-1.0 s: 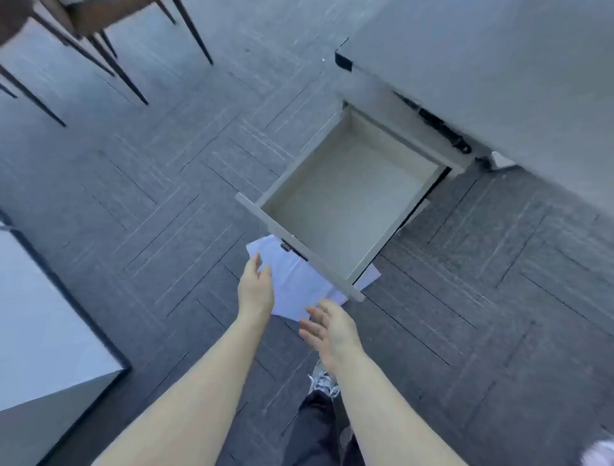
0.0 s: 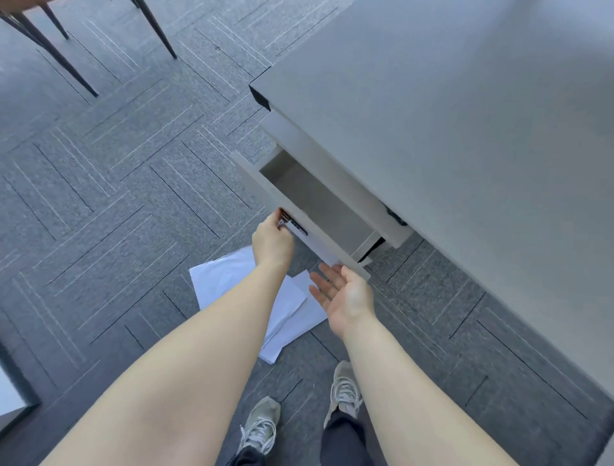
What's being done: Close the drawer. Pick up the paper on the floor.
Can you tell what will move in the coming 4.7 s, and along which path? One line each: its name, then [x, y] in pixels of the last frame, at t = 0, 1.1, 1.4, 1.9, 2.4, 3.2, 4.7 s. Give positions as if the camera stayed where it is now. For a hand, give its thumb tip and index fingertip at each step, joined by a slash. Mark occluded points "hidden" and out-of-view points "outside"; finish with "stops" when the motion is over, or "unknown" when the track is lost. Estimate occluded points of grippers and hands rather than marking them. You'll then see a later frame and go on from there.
grey drawer with combination lock: [307, 213] [319, 199] [336, 192] hidden hidden hidden hidden
stack of white paper sheets: [273, 303] [273, 303] [273, 303] [270, 303] [257, 321] [284, 316] [279, 311]
left hand: [276, 234]/[292, 220] [306, 193]/[308, 197] [241, 288]/[245, 291] [238, 306]/[227, 301] [231, 311]/[213, 311] [238, 269]/[225, 253] [260, 308]/[260, 303]
right hand: [341, 269]/[328, 266] [350, 242]/[347, 231] [293, 290]/[291, 288] [275, 309]/[283, 315] [262, 319]/[267, 318] [289, 309]/[291, 307] [285, 314]/[287, 314]

